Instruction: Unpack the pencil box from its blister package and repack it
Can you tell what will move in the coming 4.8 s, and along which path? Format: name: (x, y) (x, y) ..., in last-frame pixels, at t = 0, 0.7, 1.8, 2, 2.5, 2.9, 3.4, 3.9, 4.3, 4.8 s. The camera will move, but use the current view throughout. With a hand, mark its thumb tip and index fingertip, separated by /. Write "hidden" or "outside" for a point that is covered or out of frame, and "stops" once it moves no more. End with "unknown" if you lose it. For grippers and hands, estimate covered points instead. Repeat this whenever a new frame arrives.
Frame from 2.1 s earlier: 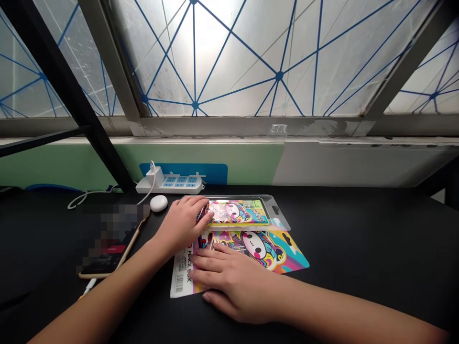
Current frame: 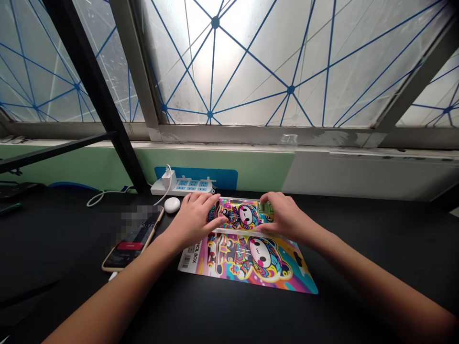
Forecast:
green cartoon pencil box: (238, 214) (261, 266) (273, 274) (274, 274) (276, 270) (270, 271) (271, 272) (270, 269) (267, 268) (270, 284)
left hand: (225, 219)/(220, 197) (217, 267)/(237, 259) (207, 287)/(209, 224) (207, 289)/(209, 223) (214, 276)/(216, 244) (217, 273)/(217, 243) (217, 292)/(216, 244) (215, 291)/(212, 225) (216, 291)/(215, 229) (213, 289)/(216, 240)
right hand: (257, 227)/(261, 206) (311, 281)/(296, 275) (314, 240)/(305, 249) (315, 236)/(313, 251) (315, 298)/(301, 256) (306, 261)/(298, 261) (300, 262)/(319, 269) (256, 252)/(254, 248) (255, 241)/(255, 244) unknown

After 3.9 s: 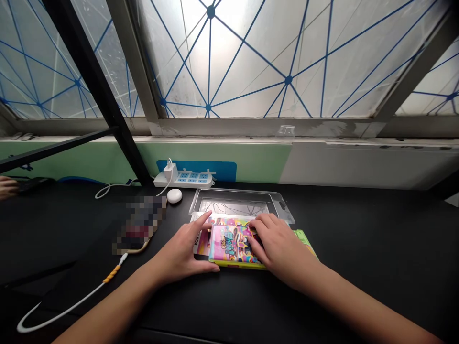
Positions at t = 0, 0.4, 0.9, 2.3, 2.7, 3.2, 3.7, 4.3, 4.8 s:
colorful printed backing card: (250, 241) (250, 241) (250, 241) (250, 241) (250, 241) (242, 238) (255, 258) (284, 269) (302, 240)
green cartoon pencil box: (260, 246) (254, 245) (256, 257) (249, 196) (240, 196) (239, 197) (239, 197) (236, 204) (235, 217)
clear plastic blister tray: (240, 204) (240, 204) (240, 204) (240, 204) (240, 204) (240, 204) (240, 204) (235, 206) (233, 219)
left hand: (214, 269)/(211, 212) (215, 269)/(214, 216) (212, 266)/(215, 226) (219, 205)/(200, 176) (215, 207)/(206, 189) (225, 217)/(224, 194) (217, 216)/(216, 196) (221, 206)/(224, 206) (224, 214)/(226, 211)
right hand: (251, 236)/(250, 233) (250, 226)/(250, 229) unknown

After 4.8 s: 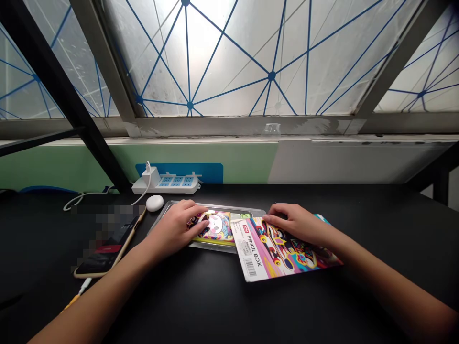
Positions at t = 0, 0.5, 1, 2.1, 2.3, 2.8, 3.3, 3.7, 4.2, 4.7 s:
colorful printed backing card: (290, 246) (306, 235) (303, 234) (305, 246) (302, 250) (247, 245) (250, 245) (251, 249) (253, 249) (254, 253)
green cartoon pencil box: (214, 227) (218, 229) (217, 229) (224, 239) (224, 239) hidden hidden hidden hidden hidden
clear plastic blister tray: (214, 228) (222, 231) (222, 230) (227, 238) (224, 241) (210, 248) (213, 247) hidden hidden hidden
left hand: (206, 222)/(210, 217) (205, 225)/(211, 218) (206, 227)/(211, 219) (171, 192)/(186, 190) (171, 197)/(187, 194) (168, 198)/(184, 195) (167, 196)/(183, 194) (177, 203)/(188, 199) (197, 218)/(193, 204) (196, 214)/(196, 207)
right hand: (264, 217)/(273, 226) (277, 212)/(291, 221) (277, 209)/(291, 217) (279, 235)/(281, 229) (274, 241)/(270, 224) (213, 242)/(216, 207) (258, 216)/(255, 199) (294, 196)/(277, 200) (273, 216)/(275, 224) (271, 229)/(273, 231)

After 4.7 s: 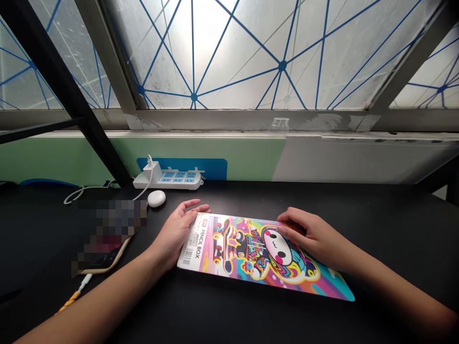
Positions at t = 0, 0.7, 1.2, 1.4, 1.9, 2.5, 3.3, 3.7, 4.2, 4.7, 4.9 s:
colorful printed backing card: (258, 251) (255, 228) (237, 239) (243, 250) (241, 249) (250, 216) (240, 220) (240, 222) (263, 224) stops
green cartoon pencil box: hidden (257, 212) (239, 227) (242, 231) (243, 230) (249, 221) hidden hidden hidden hidden hidden
clear plastic blister tray: hidden hidden (238, 226) (242, 233) (243, 232) (251, 222) hidden hidden hidden hidden hidden
left hand: (199, 210)/(199, 203) (180, 191)/(200, 199) (202, 210)/(211, 208) (217, 246)/(221, 217) (215, 246)/(221, 210) (217, 226)/(213, 188) (214, 239)/(213, 236) (194, 213)/(195, 202) (202, 211)/(199, 200) (202, 209)/(190, 223) (201, 209)/(189, 222)
right hand: (278, 227)/(280, 229) (299, 219)/(306, 218) (286, 241)/(287, 247) (280, 252)/(266, 243) (278, 253)/(268, 210) (285, 220)/(287, 196) (286, 241)/(280, 236) (283, 243)/(273, 231) (252, 270)/(242, 229) (205, 263)/(201, 219) (210, 257)/(201, 220)

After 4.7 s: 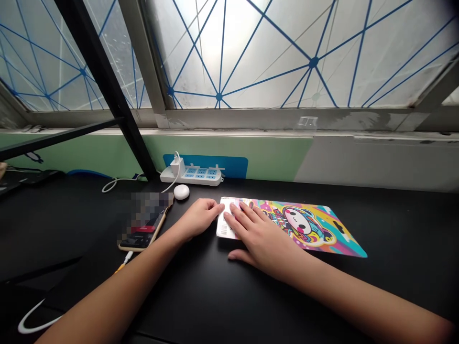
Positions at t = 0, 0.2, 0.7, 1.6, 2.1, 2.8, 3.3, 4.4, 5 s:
colorful printed backing card: (285, 225) (287, 225) (319, 229) (339, 230) (344, 228) (346, 318) (280, 261) (276, 251) (276, 251)
green cartoon pencil box: hidden hidden (261, 219) (261, 219) (261, 219) (247, 216) (271, 215) (266, 212) (269, 215)
clear plastic blister tray: hidden hidden (259, 221) (265, 219) (249, 214) (246, 210) (268, 211) (261, 211) (264, 214)
left hand: (227, 205)/(215, 217) (226, 205)/(214, 216) (230, 205)/(216, 216) (239, 211)/(235, 195) (263, 224)/(255, 201) (245, 213)/(245, 204) (265, 219)/(263, 206) (255, 231)/(263, 209) (259, 220)/(264, 209)
right hand: (230, 254)/(226, 214) (234, 250)/(226, 215) (267, 252)/(254, 218) (290, 247)/(274, 218) (304, 234)/(277, 219) outside/(255, 303) (227, 283)/(219, 256) (233, 293)/(221, 255) (232, 276)/(227, 258)

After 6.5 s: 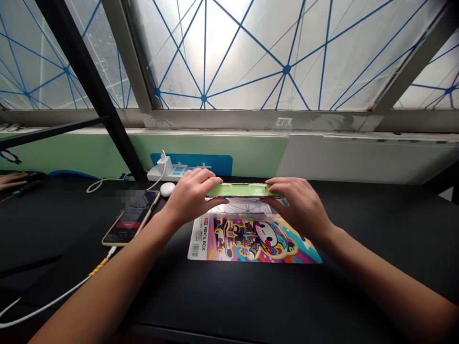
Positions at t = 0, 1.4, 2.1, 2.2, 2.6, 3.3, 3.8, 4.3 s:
green cartoon pencil box: (240, 190) (256, 256) (256, 263) (253, 261) (252, 248) (242, 241) (247, 240) (246, 244)
left hand: (226, 202)/(221, 187) (201, 278)/(192, 218) (200, 277)/(201, 237) (198, 267)/(202, 237) (205, 257)/(207, 237) (200, 258)/(194, 219) (199, 254)/(194, 214) (191, 240)/(207, 230)
right hand: (266, 201)/(267, 197) (304, 221)/(299, 234) (312, 302)/(298, 246) (304, 273)/(291, 248) (295, 251)/(283, 245) (264, 235)/(270, 236) (241, 227)/(242, 229) (242, 234)/(247, 231)

